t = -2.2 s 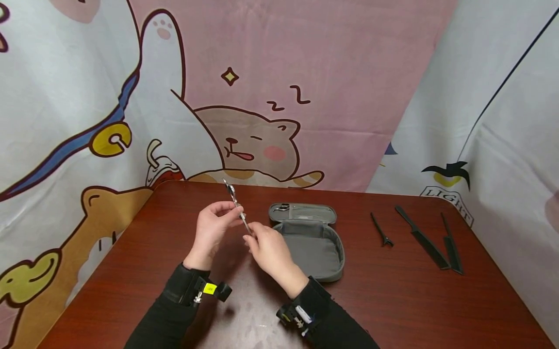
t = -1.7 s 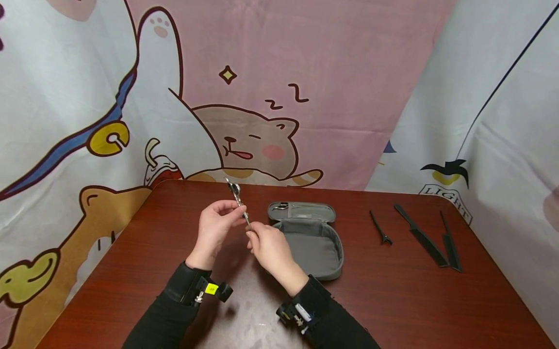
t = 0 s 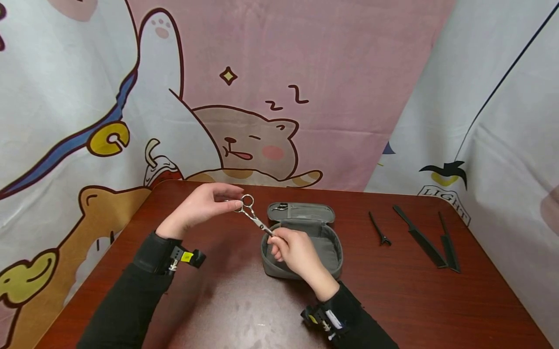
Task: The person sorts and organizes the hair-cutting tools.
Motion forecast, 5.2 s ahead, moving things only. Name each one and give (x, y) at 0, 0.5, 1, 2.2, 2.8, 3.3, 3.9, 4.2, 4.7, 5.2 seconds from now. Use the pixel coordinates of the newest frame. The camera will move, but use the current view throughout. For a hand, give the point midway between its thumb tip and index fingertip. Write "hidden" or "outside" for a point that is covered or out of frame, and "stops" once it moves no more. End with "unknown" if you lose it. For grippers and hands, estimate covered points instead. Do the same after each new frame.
left hand: (243, 199) (246, 206) (246, 209) (242, 206) (235, 206) (232, 207) (235, 207) stops
right hand: (272, 243) (274, 245) (276, 243) (296, 222) (316, 217) (329, 214) (335, 209) (336, 208) (333, 211) (334, 212)

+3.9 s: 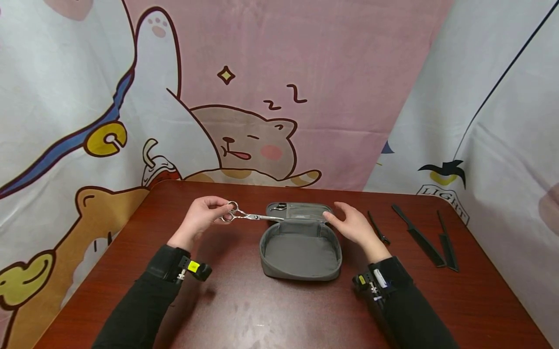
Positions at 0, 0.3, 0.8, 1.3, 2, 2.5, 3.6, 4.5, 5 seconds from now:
silver hair-cutting scissors: (247, 215) (249, 216) (250, 217) (249, 217) (248, 215) (248, 214) (257, 212) (262, 210) (266, 211)
left hand: (233, 207) (235, 208) (235, 209) (235, 210) (233, 211) (233, 209) (243, 207) (251, 207) (255, 209)

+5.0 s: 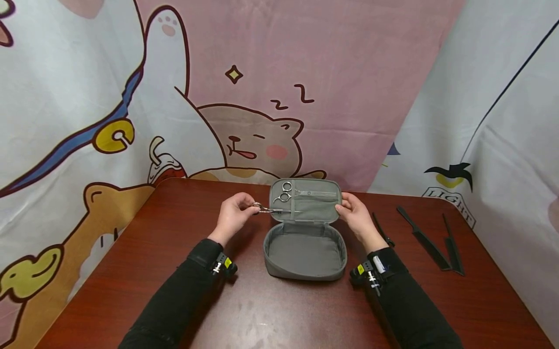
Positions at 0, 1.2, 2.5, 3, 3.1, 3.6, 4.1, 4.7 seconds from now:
silver hair-cutting scissors: (271, 210) (287, 211) stops
left hand: (260, 208) (283, 210) (288, 209) (286, 209) (286, 208) (283, 212) (276, 232) (273, 236)

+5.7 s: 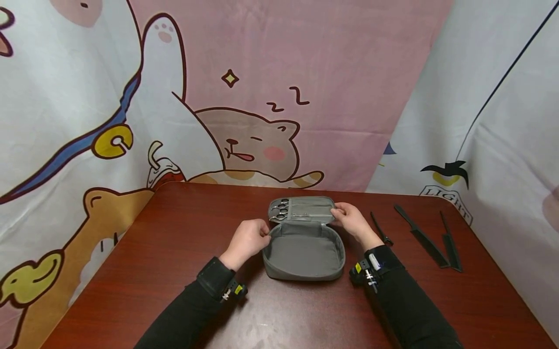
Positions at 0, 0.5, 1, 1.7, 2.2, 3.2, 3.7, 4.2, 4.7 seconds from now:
right hand: (336, 208) (336, 213) (336, 216) (347, 216) (362, 217) (407, 220) (422, 226) (428, 233) (429, 237)

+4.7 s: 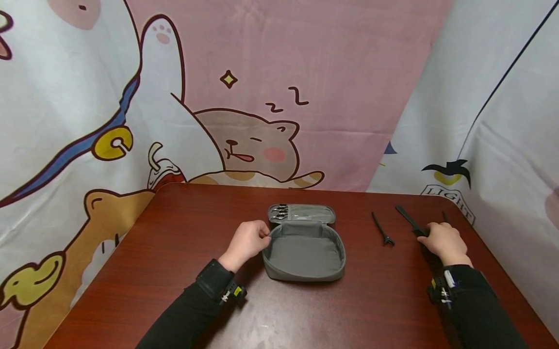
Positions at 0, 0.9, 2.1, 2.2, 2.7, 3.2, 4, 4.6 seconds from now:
black wide-handled comb: (420, 233) (420, 232) (419, 227) (419, 225) (407, 216) (385, 212) (358, 212) (340, 218)
left hand: (271, 239) (271, 239) (271, 239) (271, 239) (271, 239) (271, 239) (271, 239) (275, 227)
right hand: (430, 237) (430, 239) (431, 230) (431, 229) (416, 219) (393, 214) (368, 214) (349, 219)

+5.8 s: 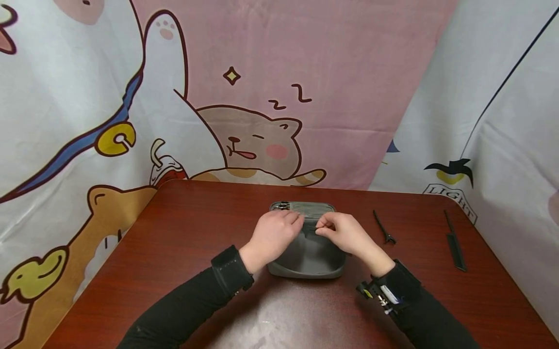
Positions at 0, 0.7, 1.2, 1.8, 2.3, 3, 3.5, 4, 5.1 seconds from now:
black wide-handled comb: (313, 227) (312, 230) (317, 237) (318, 242) (319, 247) (314, 247) (314, 248) (314, 250) (314, 256)
left hand: (303, 221) (296, 229) (291, 237) (293, 243) (297, 250) (294, 251) stops
right hand: (321, 232) (320, 225) (338, 215) (338, 228) (338, 233) stops

